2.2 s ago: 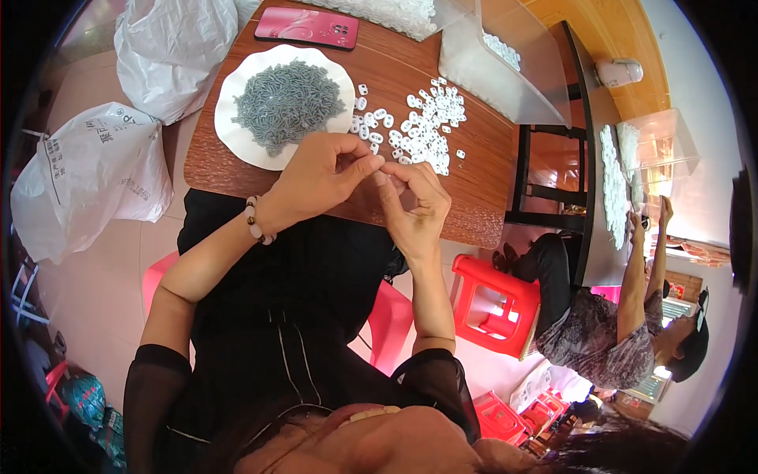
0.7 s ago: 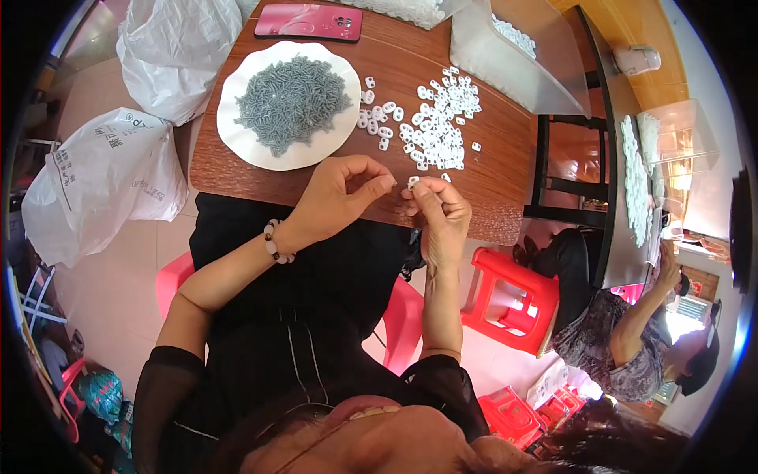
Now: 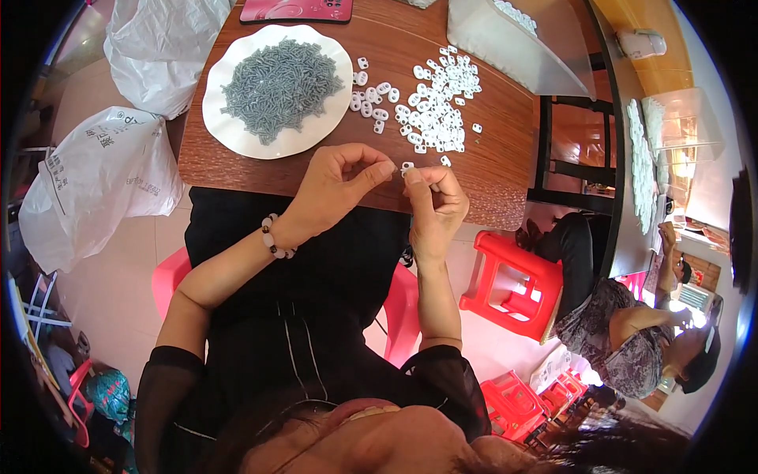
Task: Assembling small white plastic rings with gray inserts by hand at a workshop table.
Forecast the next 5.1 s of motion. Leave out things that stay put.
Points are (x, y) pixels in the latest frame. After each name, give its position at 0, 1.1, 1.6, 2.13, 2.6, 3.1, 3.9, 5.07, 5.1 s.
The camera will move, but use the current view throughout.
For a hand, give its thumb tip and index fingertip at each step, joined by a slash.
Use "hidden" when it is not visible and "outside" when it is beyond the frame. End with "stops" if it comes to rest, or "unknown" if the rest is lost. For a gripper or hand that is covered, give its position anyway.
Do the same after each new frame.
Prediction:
small white two-hole plastic insert: (407, 168) (397, 170) (401, 168) (394, 168) (396, 169) (450, 163) (450, 163) (437, 170) (437, 170)
white oval two-hole plastic shell: (380, 114) (380, 114) (380, 114) (380, 114) (380, 114) (380, 114) hidden (398, 167) (397, 169)
small gray spring: (397, 169) (390, 172) (392, 169) (388, 172) (390, 172) (441, 162) (440, 162) (427, 170) (426, 171)
left hand: (390, 170)/(390, 171) (386, 173)/(385, 174) (381, 167)/(384, 172) (383, 173)/(385, 176) (384, 174)/(384, 174) (384, 159)/(400, 148) (373, 116)/(377, 105) (394, 168)/(402, 157) (394, 169)/(401, 159)
right hand: (411, 173)/(411, 182) (399, 174)/(400, 182) (407, 171)/(404, 179) (401, 173)/(399, 181) (400, 171)/(398, 179) (457, 169)/(449, 175) (457, 169)/(449, 175) (445, 175)/(436, 181) (444, 175)/(435, 180)

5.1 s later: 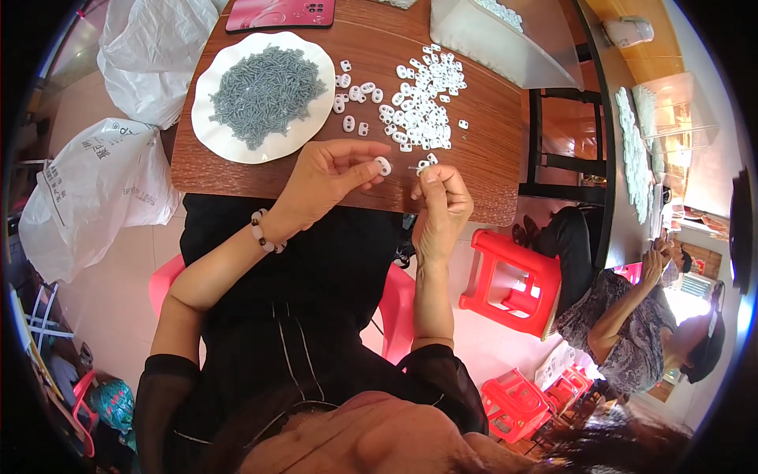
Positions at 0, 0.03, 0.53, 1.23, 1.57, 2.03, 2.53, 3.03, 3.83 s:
white oval two-hole plastic shell: (383, 166) (382, 167) (395, 175) (387, 171) (387, 165) (389, 165) (391, 174) (388, 165) (388, 165)
left hand: (379, 167)/(387, 156) (379, 168)/(386, 158) (389, 176)/(394, 171) (386, 172)/(392, 168) (387, 164)/(395, 160) (381, 163)/(395, 156) (383, 171)/(390, 172) (378, 161)/(388, 166) (378, 164)/(386, 166)
right hand: (430, 171)/(422, 178) (429, 171)/(421, 177) (417, 173)/(409, 176) (426, 171)/(420, 173) (435, 169)/(431, 170) (422, 172)/(417, 174) (418, 174)/(416, 175) stops

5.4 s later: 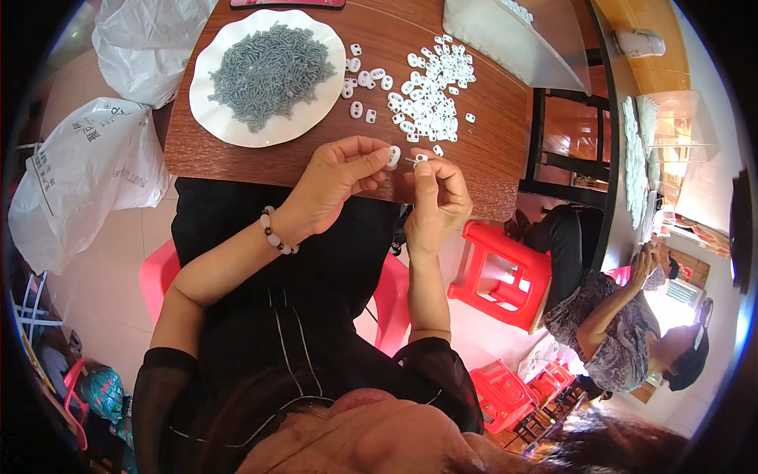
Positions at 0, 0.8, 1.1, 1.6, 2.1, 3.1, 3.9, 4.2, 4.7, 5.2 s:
small white two-hole plastic insert: (420, 160) (416, 163) (414, 162) (406, 163) (400, 167) (392, 187) (384, 189) (383, 191) (389, 187) (385, 196)
white oval two-hole plastic shell: (393, 155) (397, 158) (395, 157) (394, 158) (393, 162) (390, 179) (383, 180) (383, 184) (390, 180) (387, 190)
left hand: (383, 153)/(391, 153) (387, 158)/(396, 156) (387, 156)/(394, 153) (387, 158)/(394, 155) (386, 160)/(393, 156) (384, 169)/(387, 175) (379, 174)/(377, 181) (381, 177)/(375, 187) (380, 174)/(382, 187) (381, 185)/(381, 192)
right hand: (421, 166)/(421, 168) (415, 169)/(418, 170) (413, 169)/(416, 170) (403, 169)/(406, 171) (396, 174)/(400, 177) (380, 199)/(389, 159) (367, 198)/(382, 160) (367, 203)/(377, 162) (373, 198)/(383, 163) (369, 204)/(375, 165)

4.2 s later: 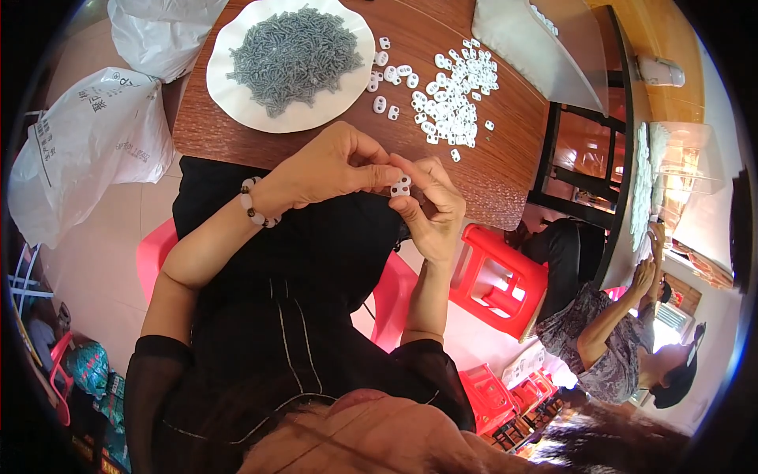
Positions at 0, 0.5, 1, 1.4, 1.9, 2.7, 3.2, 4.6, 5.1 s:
white oval two-hole plastic shell: (400, 184) (409, 180) (406, 190) (405, 191) (407, 191) (414, 166) (415, 166) (476, 129) hidden
left hand: (400, 177)/(391, 185) (400, 173)/(400, 186) (401, 185)/(399, 192) (398, 187)/(402, 190) (398, 187)/(402, 191) (405, 159)/(410, 168) (405, 159)/(406, 173) (395, 154)/(392, 178) (392, 152)/(388, 175)
right hand: (383, 201)/(396, 161) (390, 197)/(403, 162) (386, 203)/(396, 164) (388, 199)/(395, 169) (389, 194)/(397, 170) (412, 180)/(411, 144) (403, 171)/(411, 145) (472, 134)/(482, 117) (568, 62)/(571, 58)

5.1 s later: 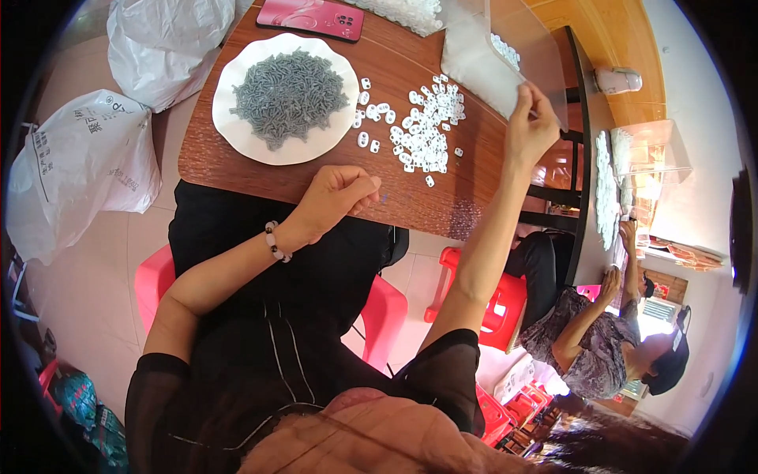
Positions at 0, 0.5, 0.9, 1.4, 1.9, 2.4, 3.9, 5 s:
small white two-hole plastic insert: (398, 150) (398, 150) (397, 148) (390, 152) (389, 182) (390, 189) (384, 174) (398, 184)
small gray spring: hidden hidden hidden hidden hidden hidden (307, 87) (391, 174)
left hand: (376, 180)/(373, 201) (376, 182)/(374, 202) (379, 182)/(380, 200) (376, 181)/(383, 195) (385, 186)/(387, 199) (382, 189)/(380, 196) (301, 94)/(300, 88) (384, 170)/(386, 176)
right hand: (527, 88)/(530, 84) (411, 156)/(409, 145) (402, 156)/(404, 144) (396, 157)/(401, 153) (396, 182)/(395, 176) (391, 192)/(395, 185) (384, 180)/(387, 175) (400, 187)/(397, 192)

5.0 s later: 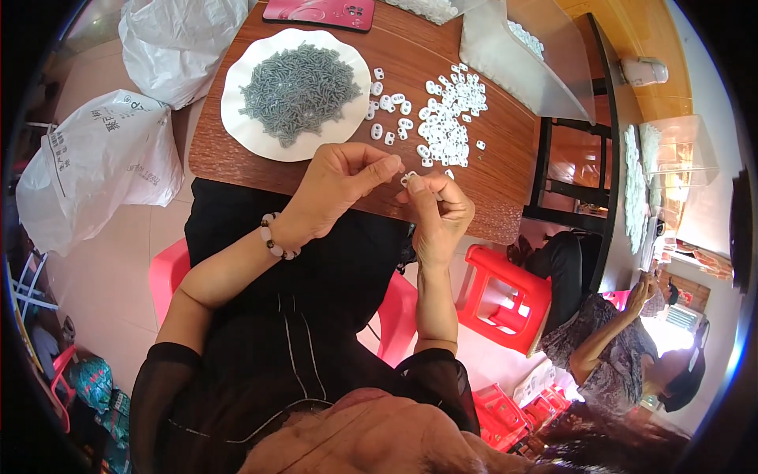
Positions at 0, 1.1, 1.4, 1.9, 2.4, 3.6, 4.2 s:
small white two-hole plastic insert: (409, 178) (397, 180) (396, 179) (399, 179) (395, 180) (393, 178) (389, 179)
small gray spring: (403, 167) (395, 173) (392, 175) (390, 171) stops
left hand: (394, 163)/(398, 170) (393, 168)/(392, 174) (390, 171)/(392, 176) (379, 167)/(388, 175) stops
right hand: (414, 181)/(410, 186) (401, 182)/(400, 193) (399, 182)/(398, 192) (407, 180)/(404, 194) (399, 182)/(398, 192) (398, 180)/(395, 189) (393, 182)/(392, 190)

